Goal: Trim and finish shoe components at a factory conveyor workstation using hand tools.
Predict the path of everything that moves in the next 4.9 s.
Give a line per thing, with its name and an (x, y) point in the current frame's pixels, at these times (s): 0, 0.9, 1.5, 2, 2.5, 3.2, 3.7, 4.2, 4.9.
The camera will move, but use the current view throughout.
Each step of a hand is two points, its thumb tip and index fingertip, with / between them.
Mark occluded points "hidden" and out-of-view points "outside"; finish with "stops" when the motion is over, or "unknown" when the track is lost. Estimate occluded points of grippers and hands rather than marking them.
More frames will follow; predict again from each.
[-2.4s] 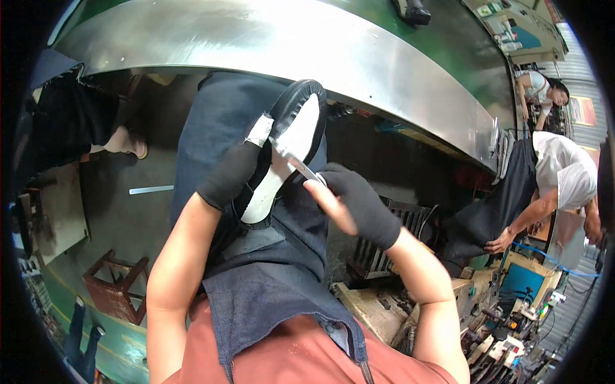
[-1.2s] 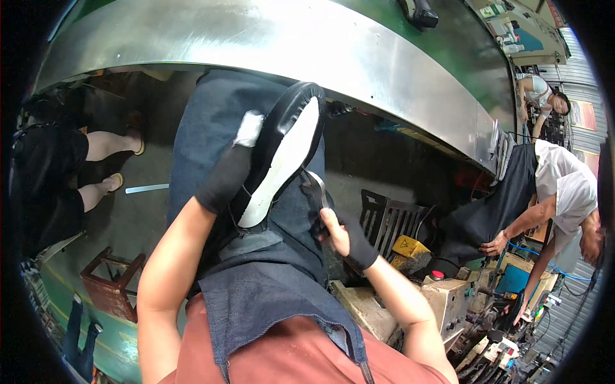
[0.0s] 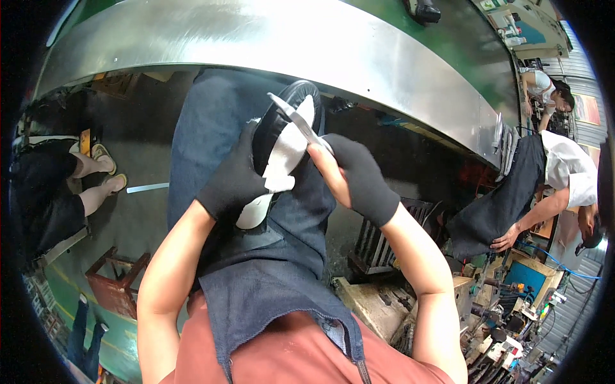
metal lasting pliers: (304, 127) (292, 211) (292, 187) (286, 161) (289, 157) (284, 207) (283, 181) (266, 163) (287, 156)
black shoe with white insole: (281, 154) outside stops
black shoe with white insole: hidden outside outside outside outside (233, 203) (255, 202) (245, 168) (250, 262)
left hand: (290, 184)/(265, 120) (268, 143)/(270, 124) (281, 107)/(282, 90) outside outside (205, 112)/(241, 110) (229, 111)/(269, 116) (231, 95)/(264, 112) (249, 242)/(260, 211)
right hand: (315, 160)/(320, 168) (299, 227)/(295, 228) (290, 201)/(297, 187) (288, 165)/(291, 190) (294, 168)/(291, 179) (295, 232)/(273, 236) (299, 189)/(268, 205) (262, 189)/(259, 200) (279, 296)/(287, 277)

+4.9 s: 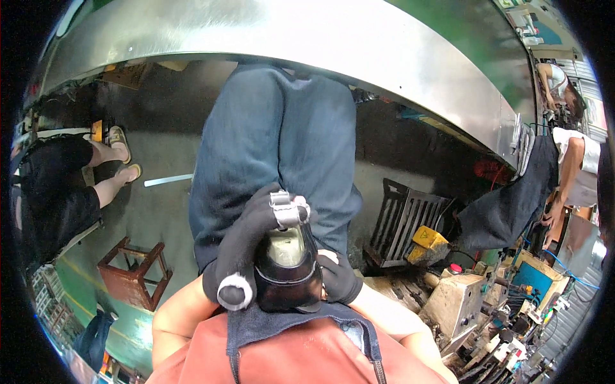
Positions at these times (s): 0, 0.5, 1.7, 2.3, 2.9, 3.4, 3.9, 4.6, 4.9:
metal lasting pliers: (319, 150) (335, 145) (350, 159) (330, 206) (320, 181) (315, 222) (303, 183) (261, 273) (321, 172)
black shoe with white insole: (287, 261) (302, 154) (307, 146) (309, 152) (304, 156) (305, 141) (297, 136) (297, 138) (302, 143)
left hand: (282, 238)/(292, 207) (287, 158)/(272, 124) (301, 154)/(280, 117) (293, 191)/(271, 166) (293, 212)/(268, 166) (292, 182)/(263, 141) (280, 187)/(260, 155) (281, 156)/(274, 128) (268, 120)/(304, 129)
right hand: (303, 290)/(311, 271) (342, 157)/(324, 182) (364, 190)/(380, 177) (340, 222)/(343, 226) (325, 201)/(331, 203) (330, 241)/(334, 241) (315, 193)/(333, 182) (301, 257)/(311, 236) (334, 183)/(329, 195)

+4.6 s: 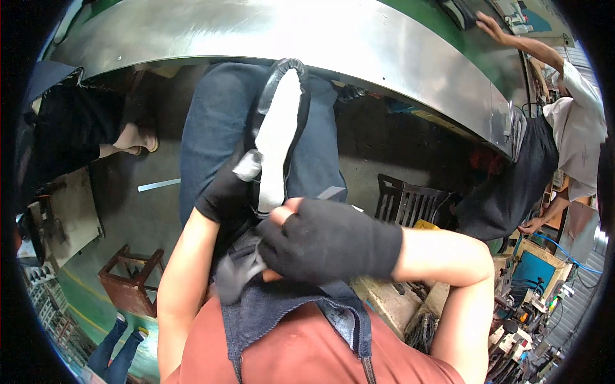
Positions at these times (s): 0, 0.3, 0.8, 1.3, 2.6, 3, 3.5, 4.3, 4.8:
metal lasting pliers: (248, 269) (306, 167) (318, 156) (331, 178) (282, 154) (319, 162) (323, 170) (322, 154) (313, 137)
black shoe with white insole: (279, 134) (282, 138) (286, 138) (282, 140) (285, 137) (278, 141) outside stops
left hand: (265, 154)/(258, 127) (249, 119)/(286, 126) (268, 143)/(262, 123) (259, 137)/(263, 121) (276, 175)/(260, 133) (286, 171)/(270, 124) (333, 41)/(334, 19) outside outside
right hand: (287, 252)/(296, 230) (319, 177)/(316, 190) (332, 174)/(350, 166) (336, 196)/(339, 201) (287, 185)/(300, 181) (321, 182)/(316, 198) (332, 179)/(313, 191) (327, 160)/(310, 172) (320, 138)/(303, 167)

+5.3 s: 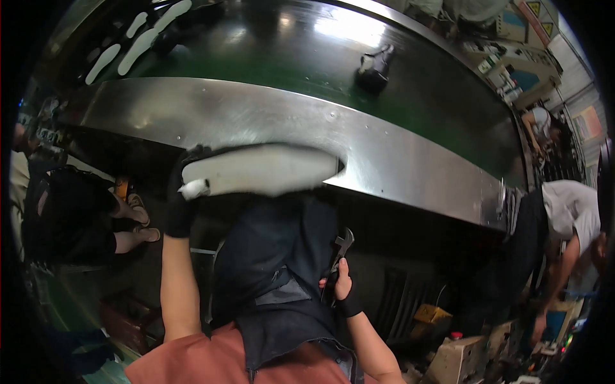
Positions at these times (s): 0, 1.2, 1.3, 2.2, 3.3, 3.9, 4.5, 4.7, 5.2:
metal lasting pliers: (341, 252) (297, 243) (302, 253) hidden (300, 299) (326, 253) (332, 266) (320, 264) (322, 283)
black shoe with white insole: (261, 170) (305, 237) (305, 242) (300, 290) (299, 259) (309, 247) (323, 244) (305, 246) (306, 250)
left hand: (196, 173)/(200, 149) (280, 191)/(313, 214) (279, 196)/(313, 218) (293, 285)/(295, 255) (253, 222)/(302, 232) (303, 277)/(281, 241) (315, 255)/(305, 224) (308, 259)/(283, 220) (285, 275)/(280, 260)
right hand: (346, 258)/(323, 275) (296, 262)/(290, 266) (302, 267)/(289, 273) (305, 337)/(308, 325) (300, 313)/(297, 306) (334, 267)/(335, 274) (344, 272)/(347, 282) (334, 280)/(353, 270) (327, 296)/(329, 301)

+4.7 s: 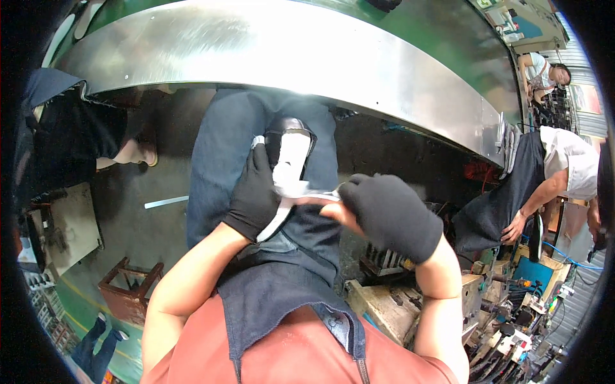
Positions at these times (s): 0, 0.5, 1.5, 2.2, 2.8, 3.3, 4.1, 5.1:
metal lasting pliers: (307, 195) (312, 216) (269, 296) (300, 260) (295, 193) (276, 239) (305, 185) (323, 212)
black shoe with white insole: (287, 173) (289, 178) (290, 177) (271, 170) (286, 154) (284, 148) (293, 158) (288, 157)
left hand: (293, 189)/(259, 143) (267, 211)/(261, 193) (285, 226)/(261, 189) (263, 182)/(241, 133) (281, 209)/(254, 169) (273, 172)/(259, 148) (278, 172)/(275, 157) (290, 199)/(268, 140)
right hand: (327, 215)/(350, 201) (319, 232)/(321, 237) (293, 294)/(306, 271) (318, 265)/(325, 258) (308, 203)/(327, 193) (296, 251)/(314, 233) (321, 203)/(336, 193) (327, 225)/(324, 235)

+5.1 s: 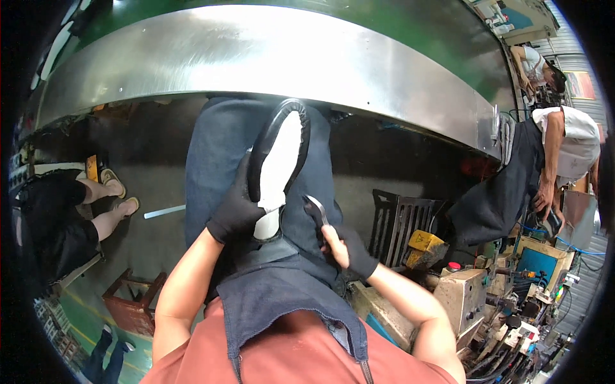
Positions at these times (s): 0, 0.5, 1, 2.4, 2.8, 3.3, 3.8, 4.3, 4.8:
metal lasting pliers: (318, 216) (319, 215) (311, 218) (325, 215) (299, 222) (283, 185) (291, 194) (284, 262) hidden
black shoe with white insole: (279, 165) outside outside outside outside outside outside hidden hidden
black shoe with white insole: hidden outside outside (216, 216) (258, 203) (262, 176) (276, 183) (271, 230) (271, 248)
left hand: (283, 205)/(258, 150) (312, 65)/(311, 31) (265, 157)/(262, 142) (183, 179)/(176, 142) (265, 143)/(273, 137) (249, 136)/(287, 147) (287, 157)/(294, 154) (256, 236)/(284, 219) (259, 245)/(283, 207)
right hand: (323, 228)/(321, 238) (321, 226)/(317, 241) (313, 229)/(311, 230) (325, 226)/(313, 219) (305, 244)/(299, 252) (283, 212)/(283, 225) (300, 209)/(292, 235) (282, 268)/(268, 249) (299, 304)/(304, 284)

